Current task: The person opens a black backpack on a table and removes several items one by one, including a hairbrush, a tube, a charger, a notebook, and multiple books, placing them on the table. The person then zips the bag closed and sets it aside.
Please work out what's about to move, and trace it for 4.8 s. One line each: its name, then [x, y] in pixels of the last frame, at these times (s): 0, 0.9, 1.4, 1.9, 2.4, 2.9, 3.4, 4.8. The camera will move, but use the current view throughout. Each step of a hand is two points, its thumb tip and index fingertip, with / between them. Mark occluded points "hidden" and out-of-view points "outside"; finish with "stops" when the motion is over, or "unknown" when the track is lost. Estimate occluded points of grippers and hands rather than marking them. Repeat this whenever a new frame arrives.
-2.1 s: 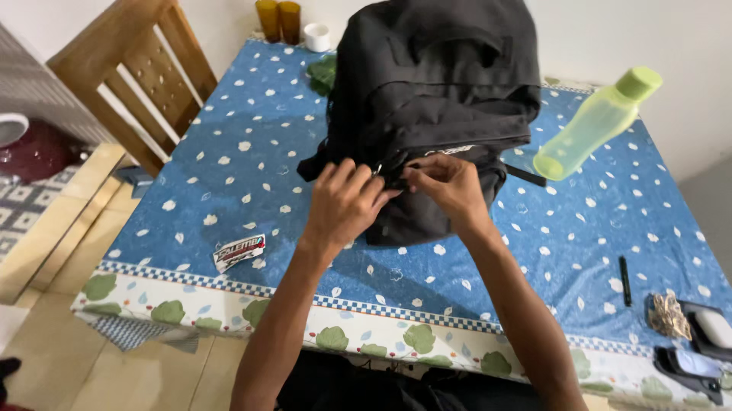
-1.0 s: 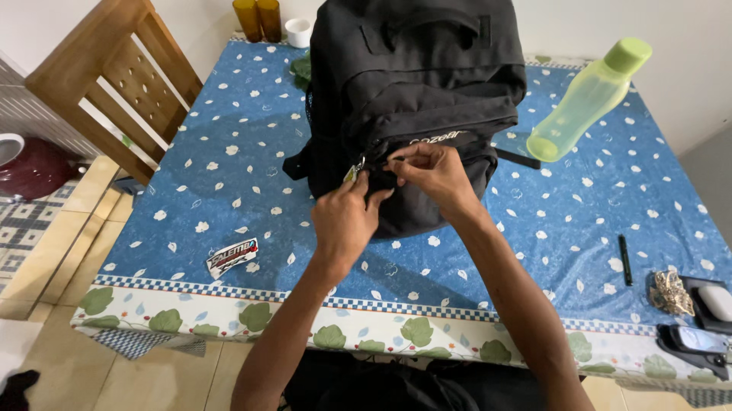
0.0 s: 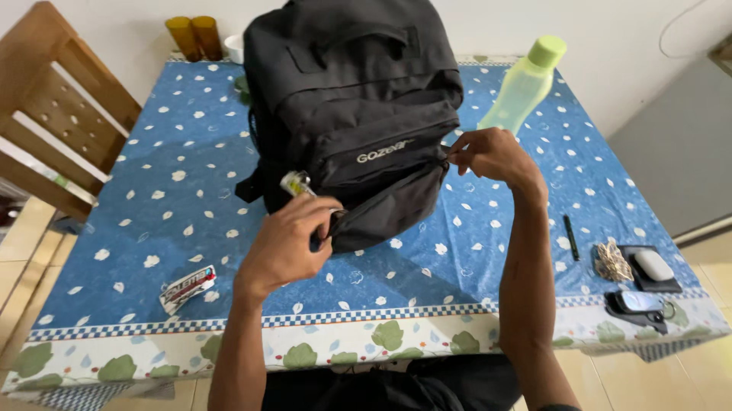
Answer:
orange bottle with brown cap: hidden [377, 216] [358, 223] [372, 216] [498, 137] [539, 150] [511, 139] [511, 139]
left hand: [328, 238]/[316, 232] [371, 259]/[390, 243] [337, 273]/[362, 254] [337, 252]/[348, 240] [345, 232]/[347, 223] [346, 230]/[349, 222] [347, 246]/[344, 218] [323, 288]/[342, 274]
right hand: [460, 157]/[457, 155] [475, 179]/[467, 182] [388, 210]/[376, 204] [394, 222]/[381, 200] [521, 142]/[531, 103] [535, 148]/[554, 126] [520, 146]/[563, 118] [389, 232]/[372, 213]

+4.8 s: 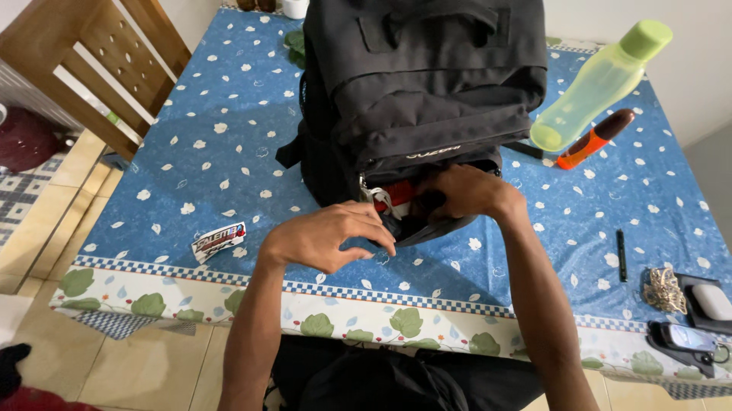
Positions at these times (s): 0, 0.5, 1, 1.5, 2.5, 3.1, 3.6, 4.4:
black backpack: [416, 110] [414, 106] [411, 106] [390, 100] [401, 99] [400, 102] [407, 109] [392, 106]
dark red perfume bottle with gold cap: [423, 204] [427, 200] [558, 156] [536, 148] [546, 149] [552, 146] [542, 150] [543, 143]
left hand: [369, 265]/[391, 255] [375, 270]/[394, 250] [375, 261]/[399, 238] [381, 259]/[401, 235] [378, 260]/[401, 237] [382, 243]/[400, 229] [376, 241]/[393, 230] [354, 258]/[368, 260]
right hand: [436, 218]/[421, 195] [432, 226]/[410, 187] [558, 182]/[559, 136] [544, 151]/[543, 135] [471, 170]/[472, 137] [513, 157]/[523, 165] [525, 161]/[534, 149] [413, 195]/[419, 196]

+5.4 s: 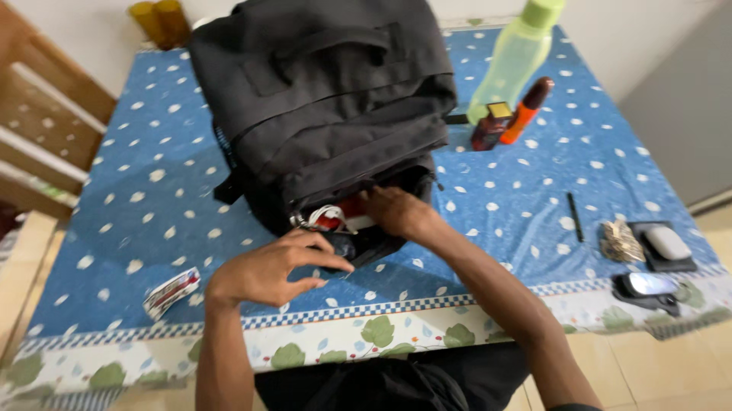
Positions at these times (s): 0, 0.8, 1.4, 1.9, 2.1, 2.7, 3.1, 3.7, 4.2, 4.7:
black backpack: [327, 123] [339, 132] [336, 127] [331, 121] [332, 124] [340, 131] [331, 135] [316, 140] [320, 141] [322, 138]
white tube: [361, 221] [367, 212] [494, 158] [542, 137] [532, 139] [526, 139] [477, 147] stops
coiled white USB cable: [328, 218] [328, 218] [328, 218] [328, 218] [328, 218] [328, 218] [328, 218] [328, 223] [354, 199] [377, 318]
left hand: [323, 292]/[349, 273] [331, 285]/[355, 263] [331, 263]/[347, 250] [333, 253]/[349, 241] [330, 254]/[349, 245] [337, 255]/[353, 244] [314, 279]/[326, 277] [310, 289]/[322, 277] [311, 281]/[325, 264] [310, 278]/[325, 270]
right hand: [377, 218]/[360, 201] [393, 214]/[390, 203] [497, 160]/[493, 132] [542, 136]/[550, 117] [536, 137]/[545, 122] [540, 140]/[545, 125] [501, 175]/[484, 161] [333, 225]/[331, 215] [367, 188]/[362, 178] [366, 304]/[359, 296]

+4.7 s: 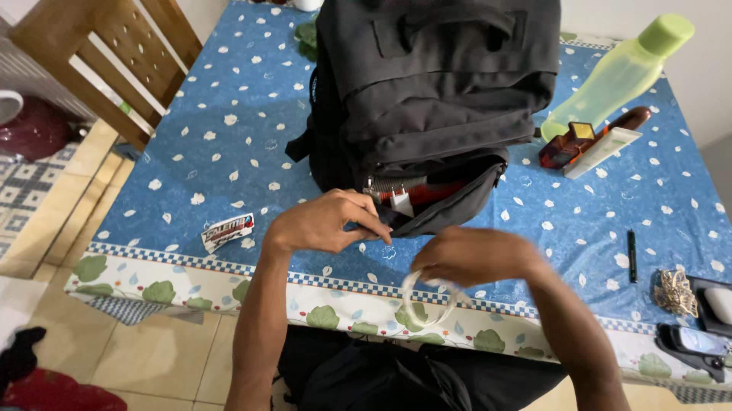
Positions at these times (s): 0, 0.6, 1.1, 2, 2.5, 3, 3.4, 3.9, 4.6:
black backpack: [428, 107] [434, 97] [433, 108] [442, 98] stops
coiled white USB cable: [429, 298] [416, 289] [416, 289] [420, 285] [440, 278] [423, 258] [411, 248] [430, 265] [425, 257]
white charger adapter: [401, 202] [406, 202] [409, 199] [485, 239] [485, 232] [501, 219] [479, 228] stops
left hand: [375, 245]/[392, 240] [384, 255]/[404, 252] [389, 251]/[411, 245] [406, 266]/[427, 252] [438, 264]/[444, 258] [440, 253]/[431, 244] [426, 239]/[413, 237] [446, 258]/[439, 254] [435, 248]/[443, 248]
right hand: [424, 282]/[416, 272] [420, 198]/[417, 194] [406, 204]/[421, 196] [499, 230]/[486, 224] [496, 220]/[480, 219] [521, 215]/[501, 203] [492, 232]/[474, 217] [492, 228]/[475, 220] [489, 222]/[475, 217]

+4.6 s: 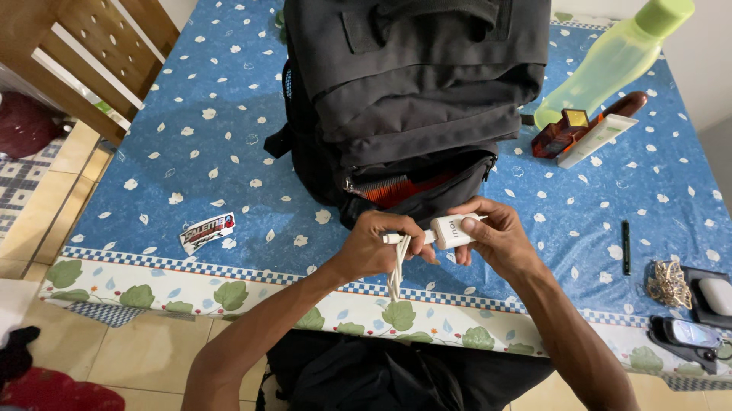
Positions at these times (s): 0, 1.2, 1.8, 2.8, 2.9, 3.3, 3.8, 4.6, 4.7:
black backpack: [412, 98] [412, 98] [424, 119] [441, 116] [437, 120] [413, 120] [420, 116] [442, 109] [445, 111]
coiled white USB cable: [399, 261] [701, 150] [666, 170] [668, 157] stops
white charger adapter: [454, 231] [723, 175] [654, 188] [655, 179] stops
red comb: [407, 187] [407, 187] [407, 187] [418, 191] [419, 192] [422, 192] outside [621, 173] [609, 167]
left hand: [411, 251]/[419, 251] [441, 242]/[458, 244] [411, 255]/[424, 236] [404, 275]/[420, 255] [404, 268]/[417, 251] [403, 208]/[403, 204] [404, 188]/[408, 184] [416, 179]/[421, 176] [416, 177]/[422, 177]
right hand: [466, 223]/[452, 218] [713, 200]/[725, 198] [670, 203]/[665, 186] [430, 201]/[423, 188] [434, 200]/[425, 187] [438, 198]/[427, 186] [652, 155]/[658, 130] [615, 165]/[618, 161] [621, 161]/[630, 166]

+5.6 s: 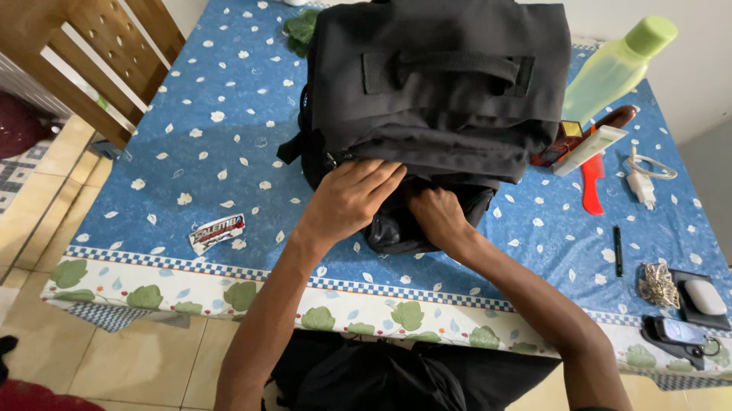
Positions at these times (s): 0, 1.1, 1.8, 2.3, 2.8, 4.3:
black backpack: [430, 119] [420, 109] [426, 110] [410, 101] [425, 97] [411, 89]
translucent pale pink comb: hidden [708, 162] [604, 198] stops
left hand: [383, 188]/[400, 166] [375, 167]/[395, 154] [369, 166]/[391, 152] [367, 167]/[387, 149] [436, 181]/[456, 173] [489, 192]/[499, 150]
right hand: [422, 208]/[420, 205] [720, 148]/[728, 133] [657, 170]/[660, 174] [502, 197]/[498, 197] [525, 164]/[518, 183] [521, 162]/[519, 155]

